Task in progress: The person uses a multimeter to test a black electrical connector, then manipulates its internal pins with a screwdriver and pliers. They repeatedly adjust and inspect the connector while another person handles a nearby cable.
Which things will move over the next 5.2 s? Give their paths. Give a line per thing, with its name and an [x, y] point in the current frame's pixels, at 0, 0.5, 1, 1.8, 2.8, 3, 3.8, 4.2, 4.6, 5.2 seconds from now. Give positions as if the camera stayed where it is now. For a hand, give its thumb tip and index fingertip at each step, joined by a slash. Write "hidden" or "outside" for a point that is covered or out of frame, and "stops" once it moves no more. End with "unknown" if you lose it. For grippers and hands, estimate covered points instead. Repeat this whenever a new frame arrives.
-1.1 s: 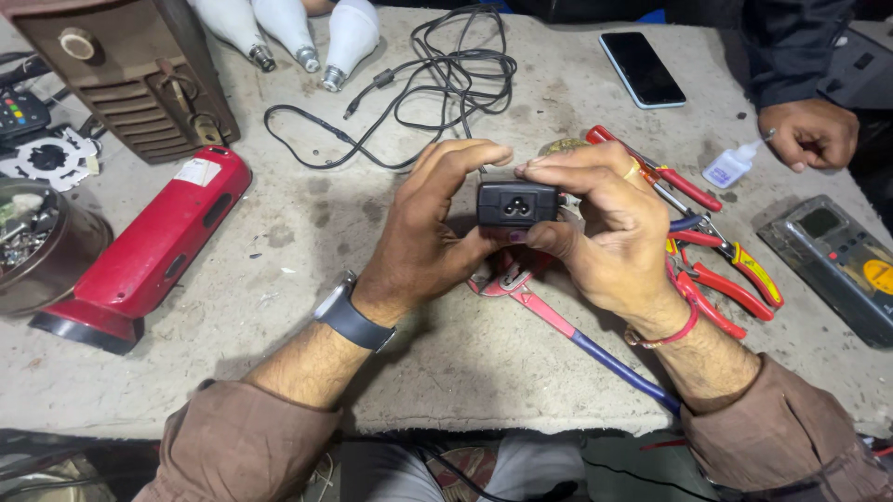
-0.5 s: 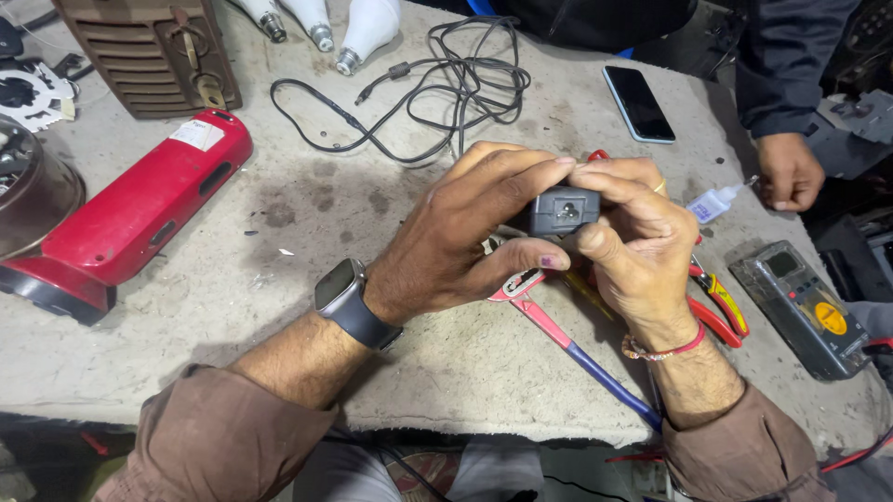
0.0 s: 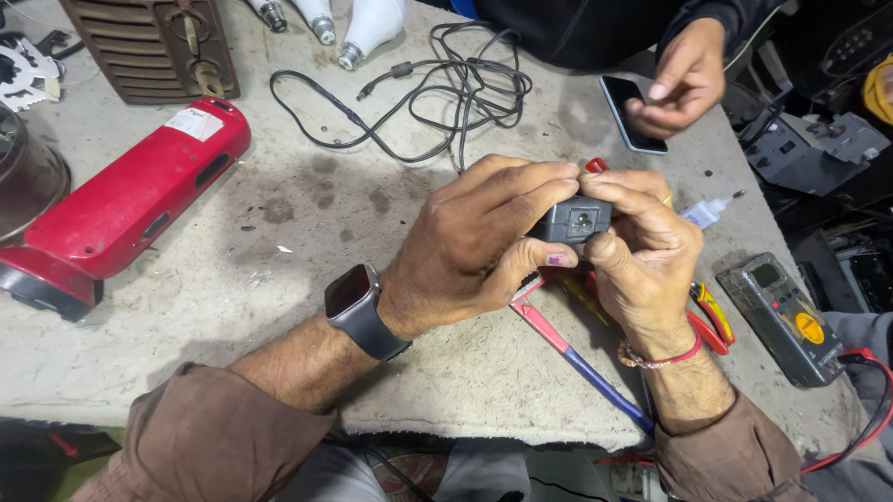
black power adapter: [575, 220] [574, 222] [572, 223] [549, 216] [566, 173] [563, 165] [564, 190] [551, 203] [548, 206] [545, 222]
left hand: [563, 250]/[570, 188] [573, 262]/[578, 181] [563, 255]/[569, 184] [540, 236]/[557, 184] [499, 167]/[505, 121] [502, 156]/[505, 120] [549, 234]/[570, 136] [531, 230]/[551, 167] [553, 244]/[563, 166] [523, 240]/[553, 185]
right hand: [594, 243]/[591, 191] [584, 249]/[590, 192] [569, 258]/[589, 194] [537, 242]/[574, 195] [544, 207]/[590, 182] [543, 208]/[589, 182] [545, 219]/[588, 176] [559, 232]/[568, 179] [560, 226]/[568, 182] [543, 240]/[568, 195]

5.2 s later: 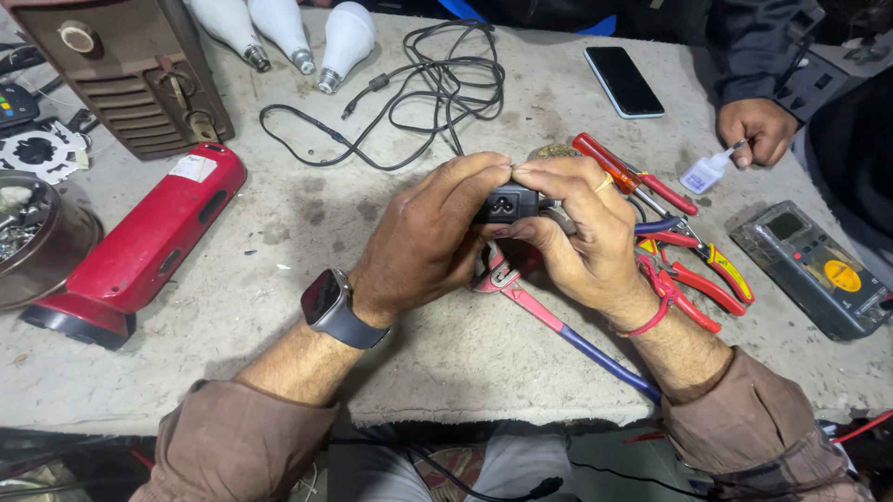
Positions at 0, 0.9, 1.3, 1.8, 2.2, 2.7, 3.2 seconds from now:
right hand: [510, 222]/[524, 174] [506, 227]/[518, 181] [508, 227]/[516, 180] [506, 225]/[522, 180] [504, 233]/[526, 185] [500, 241]/[517, 175] [506, 222]/[515, 168]

